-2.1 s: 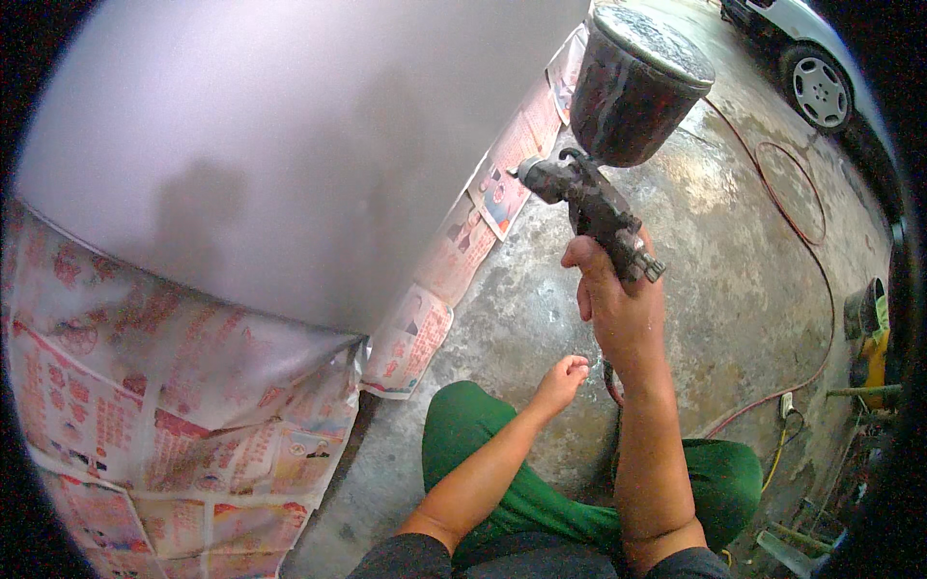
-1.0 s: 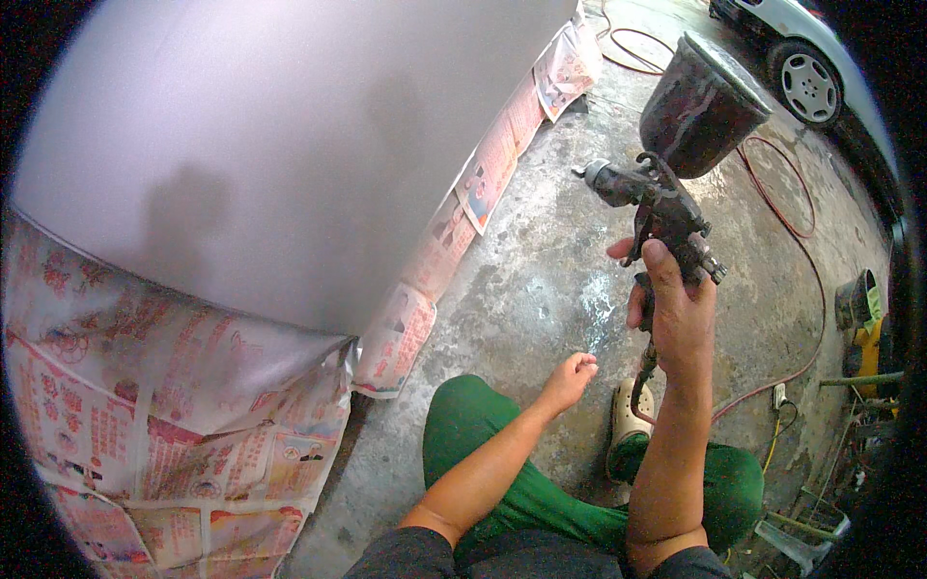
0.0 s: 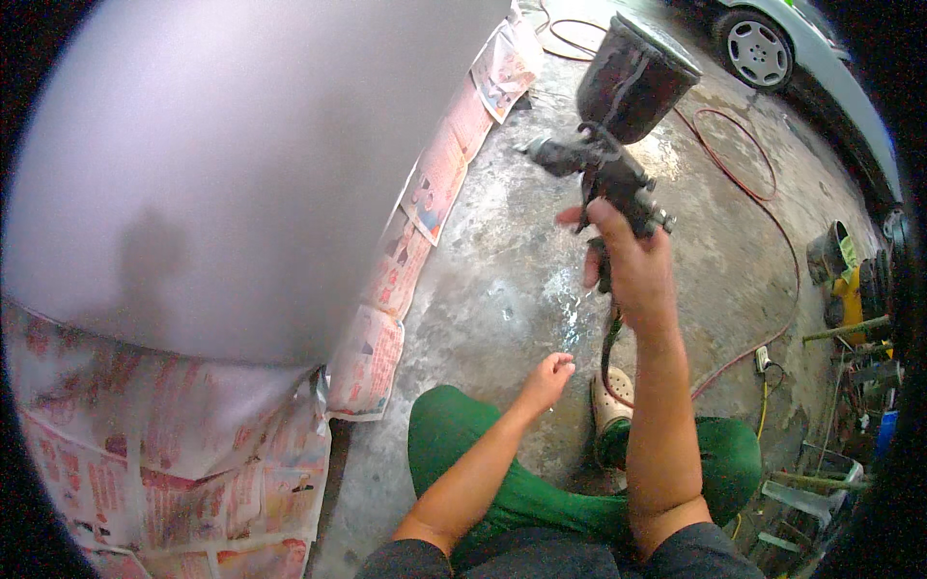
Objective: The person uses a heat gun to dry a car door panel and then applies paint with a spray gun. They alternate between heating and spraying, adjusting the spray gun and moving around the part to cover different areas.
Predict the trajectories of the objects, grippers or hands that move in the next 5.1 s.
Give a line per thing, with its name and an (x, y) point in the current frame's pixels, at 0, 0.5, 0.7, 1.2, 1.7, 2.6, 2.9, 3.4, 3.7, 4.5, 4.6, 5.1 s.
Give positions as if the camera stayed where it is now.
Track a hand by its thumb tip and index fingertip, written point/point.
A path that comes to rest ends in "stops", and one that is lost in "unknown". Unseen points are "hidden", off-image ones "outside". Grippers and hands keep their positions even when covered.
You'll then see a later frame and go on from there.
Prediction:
metal paint spray gun with cup: (611, 148) (618, 158) (620, 189) (608, 203) (614, 207) stops
left hand: (569, 367)/(569, 360) (591, 412)/(587, 396) (580, 412)/(572, 397) (578, 394)/(568, 380) (587, 419)/(581, 402) (610, 464)/(618, 438) (611, 457)/(617, 432) (598, 417)/(597, 391) (646, 420)/(644, 396) (660, 449)/(662, 432) (662, 455)/(664, 438) (638, 493)/(639, 473)
right hand: (596, 204)/(582, 216) (614, 184)/(616, 190) (608, 210)/(606, 215) (603, 220)/(599, 229) (624, 247)/(638, 244) (685, 511)/(689, 509) (739, 528)/(745, 527) unknown

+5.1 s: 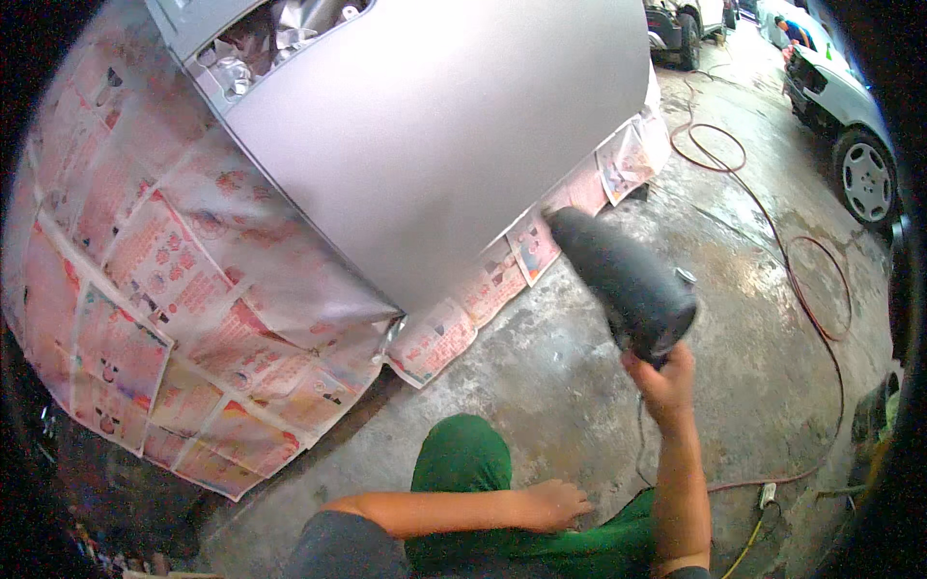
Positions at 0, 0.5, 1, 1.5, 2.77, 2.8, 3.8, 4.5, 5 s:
dark grey heat gun: (630, 285) (538, 288) (530, 302) (526, 306) (547, 282) (547, 282) (545, 284) (559, 281) (524, 299)
left hand: (573, 527)/(584, 511) (588, 539)/(610, 512) (593, 540)/(592, 531) (578, 526)/(581, 521) (575, 516)/(586, 501) stops
right hand: (631, 363)/(638, 341) (551, 348)/(555, 323) (538, 354)/(547, 325) (541, 356)/(549, 326) (553, 336)/(565, 307) (553, 336)/(565, 307) (546, 335)/(546, 316) (550, 327)/(555, 312) (528, 349)/(527, 333)

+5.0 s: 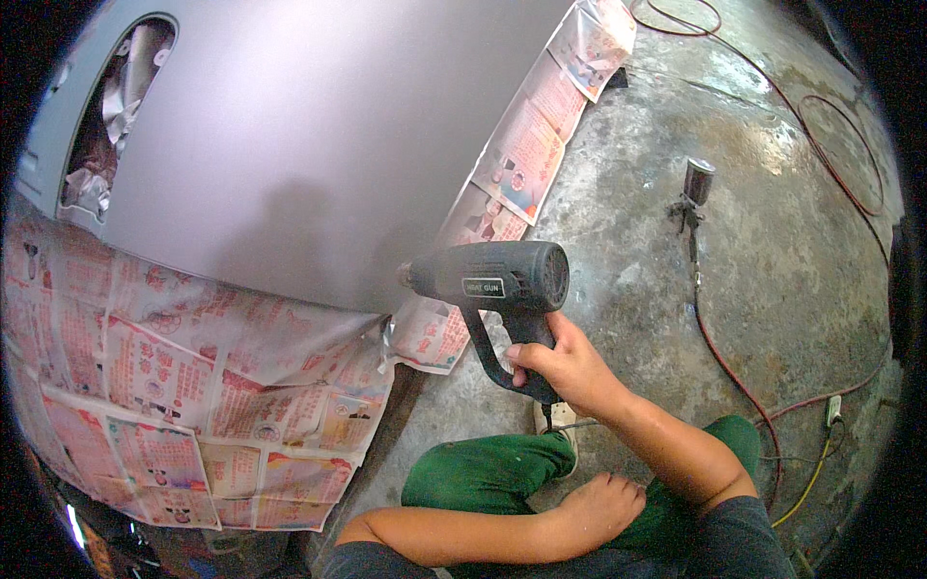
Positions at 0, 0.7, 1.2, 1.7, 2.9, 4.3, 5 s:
dark grey heat gun: (495, 285) (542, 236) (526, 250) (520, 257) (469, 330) (550, 233) (531, 264)
right hand: (515, 353)/(514, 325) (544, 315)/(550, 293) (531, 336)/(532, 292) (528, 344)/(527, 299) (520, 396)/(509, 357) (552, 319)/(555, 293) (548, 340)/(548, 312)

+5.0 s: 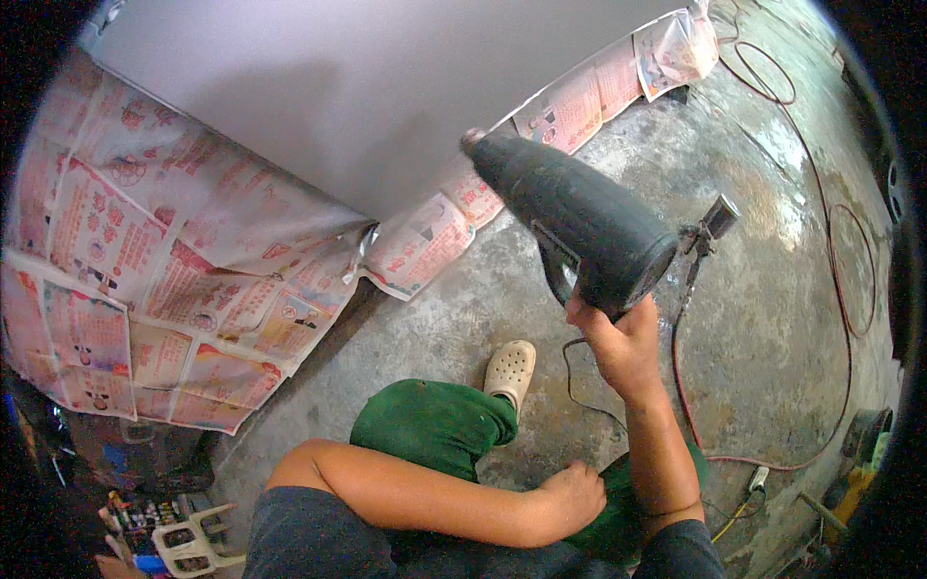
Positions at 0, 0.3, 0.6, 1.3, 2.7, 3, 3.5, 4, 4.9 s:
dark grey heat gun: (582, 220) (545, 244) (593, 215) (590, 206) (600, 211) (557, 233) (540, 241) (525, 247) (534, 230)
right hand: (573, 306)/(580, 276) (563, 323)/(566, 291) (585, 292)/(594, 274) (582, 291)/(590, 272) (593, 293)/(604, 256) (575, 316)/(582, 276) (571, 325)/(575, 289) (557, 338)/(561, 296) (532, 335)/(533, 292)

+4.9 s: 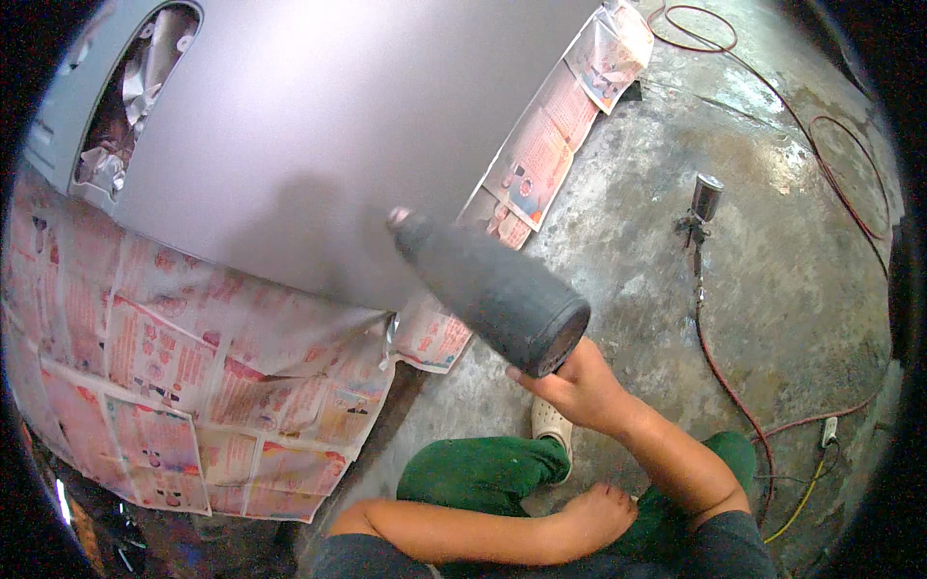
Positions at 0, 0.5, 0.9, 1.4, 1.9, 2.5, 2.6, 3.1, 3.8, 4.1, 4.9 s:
dark grey heat gun: (495, 292) (494, 293) (548, 242) (533, 258) (526, 268) (523, 274) (534, 266) (511, 292) (527, 274) (479, 321) (490, 308)
right hand: (516, 378)/(510, 342) (516, 377)/(511, 335) (535, 336)/(541, 295) (536, 345)/(539, 315) (534, 350)/(534, 319) (531, 355)/(532, 328) (533, 350)/(536, 322) (522, 375)/(520, 342) (526, 368)/(525, 331) (519, 393)/(510, 355) (522, 383)/(517, 339)

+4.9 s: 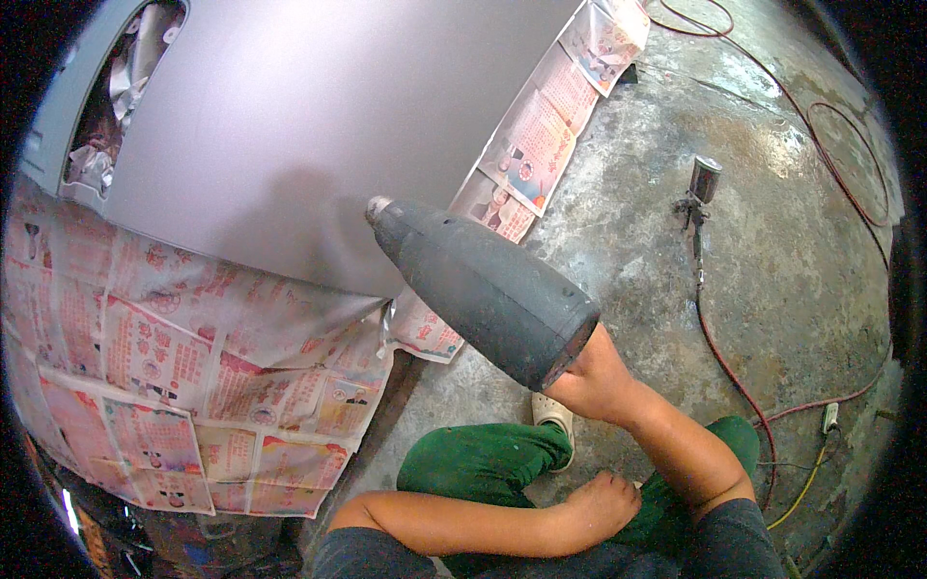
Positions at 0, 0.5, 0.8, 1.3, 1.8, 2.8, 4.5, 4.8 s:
dark grey heat gun: (490, 291) (505, 274) (513, 267) (534, 258) (521, 258) (495, 307) (537, 247) (497, 275)
left hand: (620, 514)/(628, 496) (622, 513)/(626, 498) (621, 513)/(626, 498) (622, 517)/(629, 500) (621, 513)/(628, 496) (621, 514)/(629, 495) (621, 515)/(624, 501) (589, 530)/(588, 520)
right hand: (525, 368)/(519, 323) (534, 349)/(534, 305) (535, 349)/(534, 311) (545, 344)/(545, 310) (537, 345)/(538, 301) (543, 362)/(536, 323) (554, 323)/(553, 283) (534, 338)/(523, 306)

